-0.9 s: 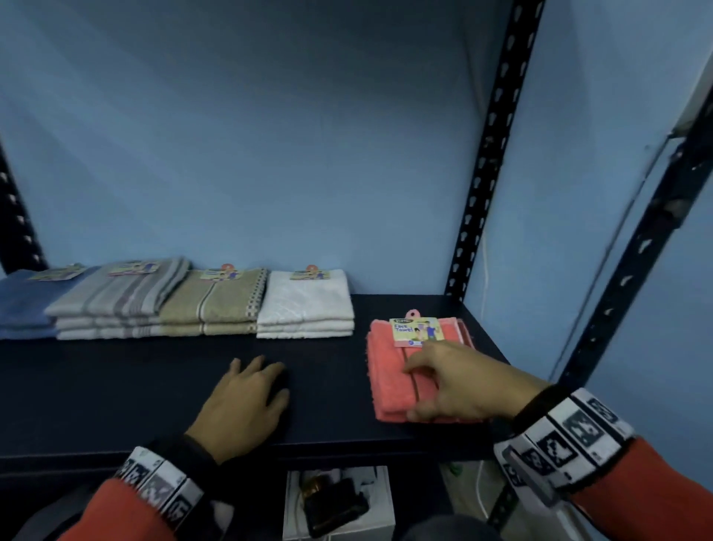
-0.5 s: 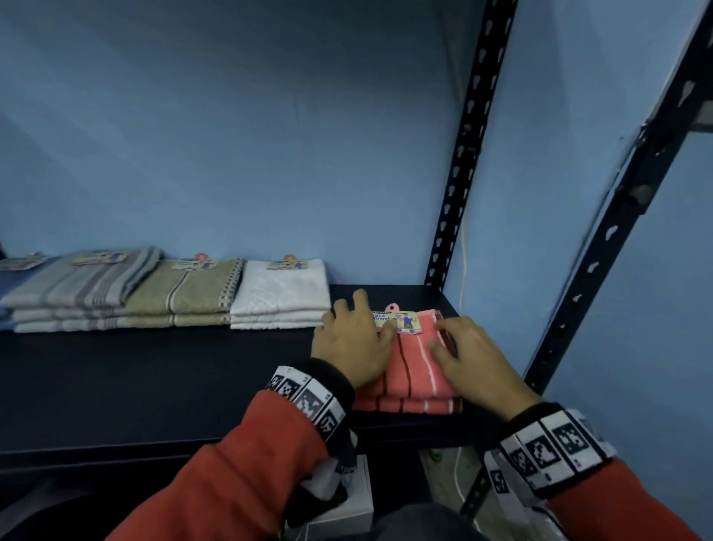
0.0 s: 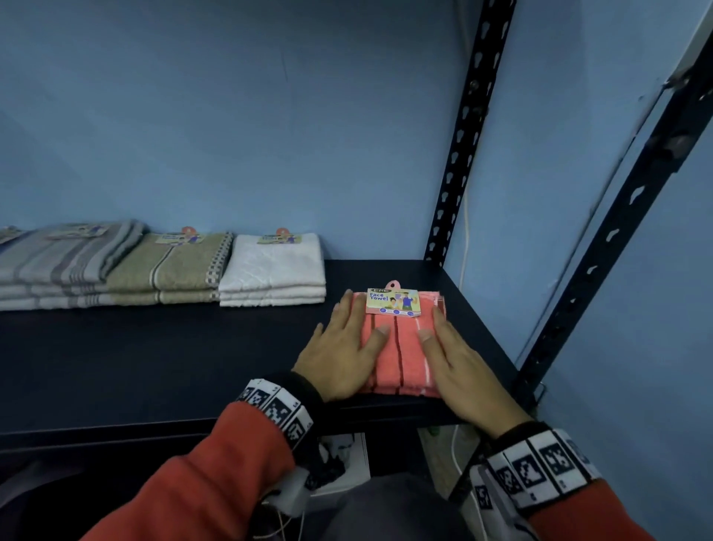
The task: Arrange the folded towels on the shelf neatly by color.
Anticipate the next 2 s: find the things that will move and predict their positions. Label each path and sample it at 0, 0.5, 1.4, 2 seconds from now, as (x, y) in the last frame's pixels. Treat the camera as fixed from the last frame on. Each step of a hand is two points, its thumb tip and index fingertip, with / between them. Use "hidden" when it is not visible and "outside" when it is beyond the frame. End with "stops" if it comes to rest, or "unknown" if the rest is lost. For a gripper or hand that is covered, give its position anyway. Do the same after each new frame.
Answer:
stack of folded coral-pink striped towels: (398, 341) (398, 339) (391, 340) (378, 306)
left hand: (385, 327)/(362, 291) (368, 315)/(346, 331) (347, 330)/(346, 305) (290, 361)/(291, 325)
right hand: (423, 329)/(428, 297) (443, 345)/(444, 350) (412, 390)/(418, 326) (386, 318)/(404, 285)

